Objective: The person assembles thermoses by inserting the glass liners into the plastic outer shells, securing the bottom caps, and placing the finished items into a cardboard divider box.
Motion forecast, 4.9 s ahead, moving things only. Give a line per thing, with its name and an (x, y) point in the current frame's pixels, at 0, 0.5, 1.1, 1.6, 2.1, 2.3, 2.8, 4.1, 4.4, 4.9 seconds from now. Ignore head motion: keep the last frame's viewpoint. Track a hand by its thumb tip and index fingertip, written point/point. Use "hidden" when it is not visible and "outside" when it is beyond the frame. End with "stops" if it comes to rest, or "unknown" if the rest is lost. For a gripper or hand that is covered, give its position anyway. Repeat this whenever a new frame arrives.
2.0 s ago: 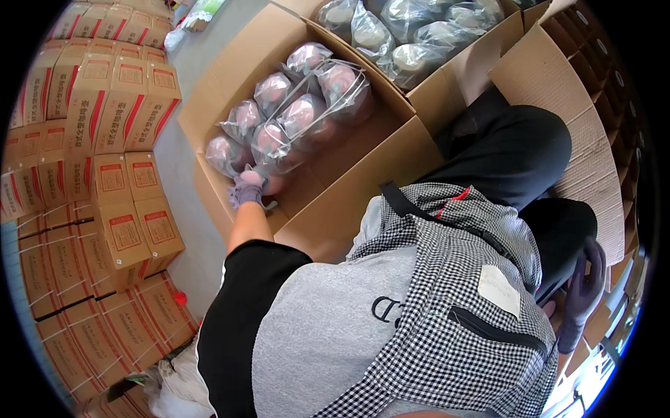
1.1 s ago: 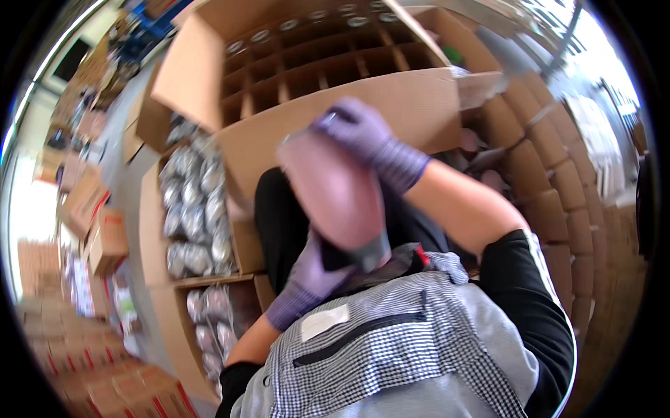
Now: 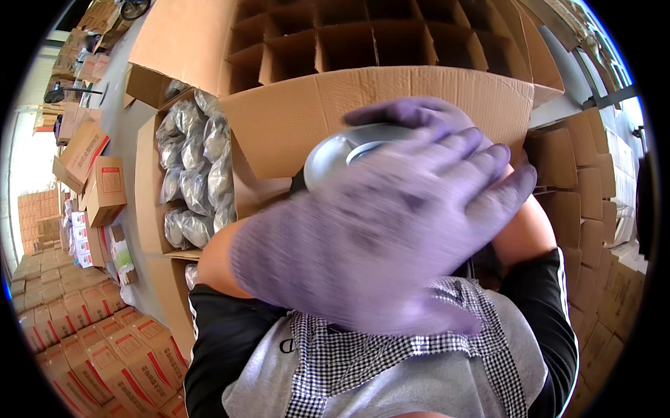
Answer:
pink thermos shell: hidden hidden hidden (387, 241) (374, 200) stops
gray bottom cap: (351, 157) (356, 158) (346, 143) (372, 178) (356, 92) (327, 60) (349, 30) (355, 21) stops
silvered glass liner: hidden hidden hidden hidden hidden hidden hidden outside (411, 4) (468, 92)
left hand: (460, 327)/(507, 180) (446, 360)/(511, 191) (508, 298)/(540, 130) (382, 257)/(383, 156) (330, 41)/(347, 62) (249, 25)/(297, 42) (292, 13)/(321, 20) outside outside (379, 227)/(306, 47)
right hand: (458, 130)/(408, 129) (453, 132)/(406, 122) (409, 93)/(362, 108) (430, 120)/(366, 125) (393, 57)/(388, 39) (371, 88)/(334, 36) (367, 29)/(377, 8) (476, 37)/(476, 25) (503, 52)/(460, 19) (551, 113)/(510, 84)

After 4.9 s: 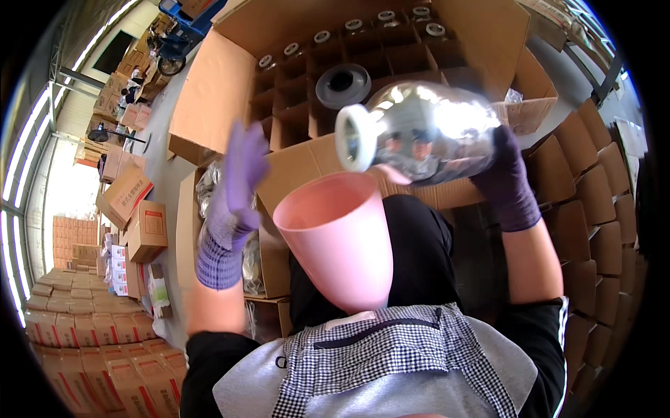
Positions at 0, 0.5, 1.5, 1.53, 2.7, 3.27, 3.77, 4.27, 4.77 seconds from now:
pink thermos shell: (339, 240) (454, 270) (422, 282) (420, 282) (321, 276) (400, 290) (372, 248) (339, 267) (338, 253)
gray bottom cap: (343, 86) (343, 86) (343, 86) (343, 86) (343, 86) (343, 86) (343, 86) (343, 86) (354, 99)
silvered glass liner: (419, 134) (510, 232) hidden hidden (454, 274) (426, 245) (388, 210) (336, 243) (335, 247)
left hand: (293, 242)/(269, 133) (418, 329)/(432, 232) (332, 294)/(325, 253) (327, 290)/(322, 251) (223, 262)/(228, 235) (284, 287)/(286, 250) (334, 297)/(351, 283) (323, 251)/(330, 223) (302, 198)/(310, 171)
right hand: (501, 125)/(464, 112) (533, 237)/(515, 196) (467, 308)/(472, 271) (467, 309)/(471, 273) (495, 289)/(481, 256) (454, 323)/(453, 278) (420, 299)/(396, 238) (344, 224)/(331, 208) (326, 96)/(325, 87)

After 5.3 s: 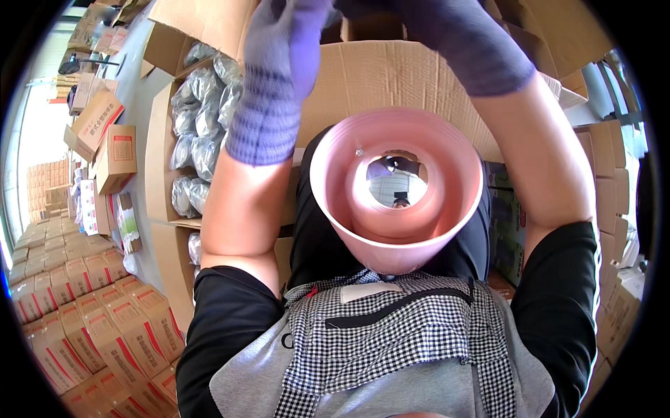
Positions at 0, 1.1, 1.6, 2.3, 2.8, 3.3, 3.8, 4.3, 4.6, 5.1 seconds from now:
pink thermos shell: (396, 193) (396, 213) (388, 236) (380, 232) (422, 228) (381, 235) (390, 228) (427, 205) (403, 226) (421, 211)
gray bottom cap: hidden (399, 146) (382, 162) (368, 160) (425, 148) (382, 164) (395, 154) (451, 147) (412, 155) (407, 131)
left hand: outside (439, 199)/(401, 98) (309, 179)/(323, 93) (339, 159)/(341, 109) (462, 223)/(452, 143) (334, 209)/(345, 155) (355, 207)/(354, 160) (464, 243)/(447, 164) (399, 237)/(373, 165) (450, 255)/(449, 170)
right hand: outside (442, 115)/(404, 102) (522, 238)/(420, 168) (493, 252)/(416, 176) (483, 94)/(417, 95) (440, 222)/(421, 166) (467, 192)/(430, 144) (467, 94)/(415, 104) (447, 194)/(437, 128) (443, 134)/(426, 117)

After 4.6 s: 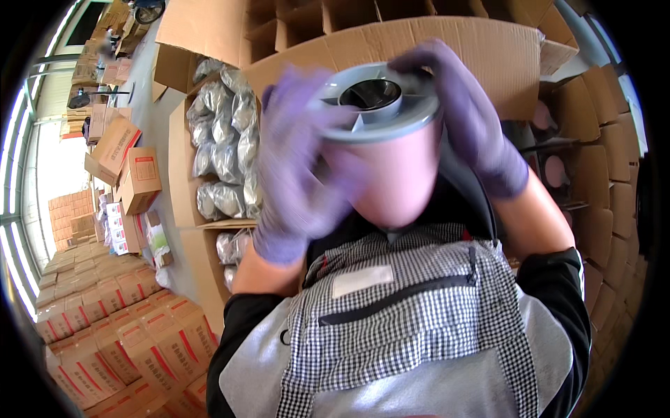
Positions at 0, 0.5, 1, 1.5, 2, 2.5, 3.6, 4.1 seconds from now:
pink thermos shell: (389, 172) (415, 156) (403, 176) (418, 168) (443, 167) (417, 216) (435, 213) (463, 128)
gray bottom cap: (375, 101) (381, 81) (393, 99) (415, 94) (391, 93) (427, 149) (514, 224) (528, 61)
left hand: (367, 164)/(348, 120) (439, 192)/(413, 108) (386, 160)/(360, 118) (426, 156)/(399, 106) (449, 200)/(416, 115) (370, 232)/(388, 188) (392, 178)/(385, 152) (382, 215)/(375, 189)
right hand: (411, 126)/(397, 77) (412, 86)/(393, 75) (416, 75)/(388, 86) (410, 81)/(382, 70) (415, 50)/(389, 67) (460, 144)/(440, 131) (518, 257)/(523, 233) (520, 91)/(504, 84)

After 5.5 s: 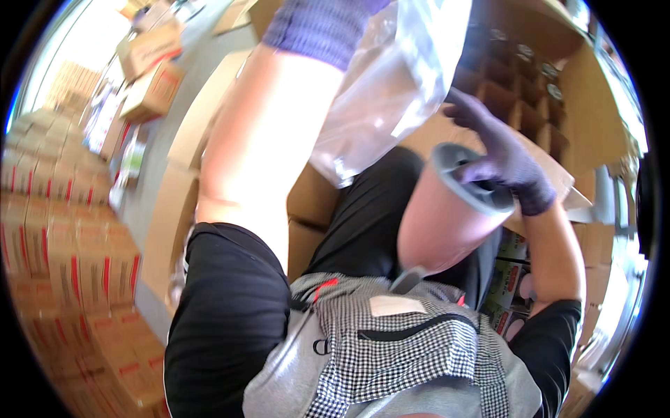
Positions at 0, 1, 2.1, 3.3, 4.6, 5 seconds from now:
pink thermos shell: (445, 225) (429, 238) (419, 225) (605, 224) hidden hidden
gray bottom cap: (473, 180) (443, 193) (459, 141) hidden hidden hidden
clear plastic bag: (393, 84) (478, 88) (421, 225) (608, 225) hidden hidden
left hand: outside (467, 128)/(457, 117) (342, 304)/(355, 301) (414, 245)/(418, 244) (223, 284)/(208, 274) (208, 268)/(214, 277)
right hand: (456, 184)/(447, 91) (510, 114)/(501, 104) (435, 337)/(435, 320) (632, 234)/(635, 227) (591, 201)/(588, 187) (517, 204)/(512, 190)

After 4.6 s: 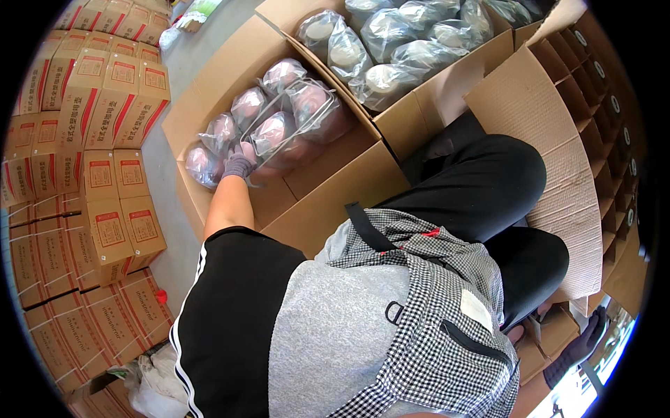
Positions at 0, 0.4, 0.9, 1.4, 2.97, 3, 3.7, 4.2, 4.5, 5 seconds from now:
pink thermos shell: (251, 159) (253, 163) (257, 171) (338, 119) (594, 277) (601, 275) (590, 271) (596, 274) (600, 276) (568, 264)
gray bottom cap: hidden hidden hidden hidden (605, 258) (613, 249) (604, 241) (591, 199) (613, 244) (603, 232)
left hand: (252, 159)/(241, 142) (248, 136)/(246, 148) (263, 174)/(249, 161) (305, 175)/(264, 86) (598, 296)/(618, 257) (615, 262)/(625, 236) (614, 201)/(600, 219) (585, 320)/(615, 280) (610, 255)/(620, 224) (594, 269)/(623, 230)
right hand: (597, 320)/(602, 309) (566, 273)/(570, 260) (555, 270)/(559, 255) (541, 159)/(526, 139) (612, 259)/(609, 227) (612, 273)/(614, 239) (583, 306)/(600, 250) (599, 172)/(575, 162) (626, 267)/(616, 220) (622, 196)/(610, 184)

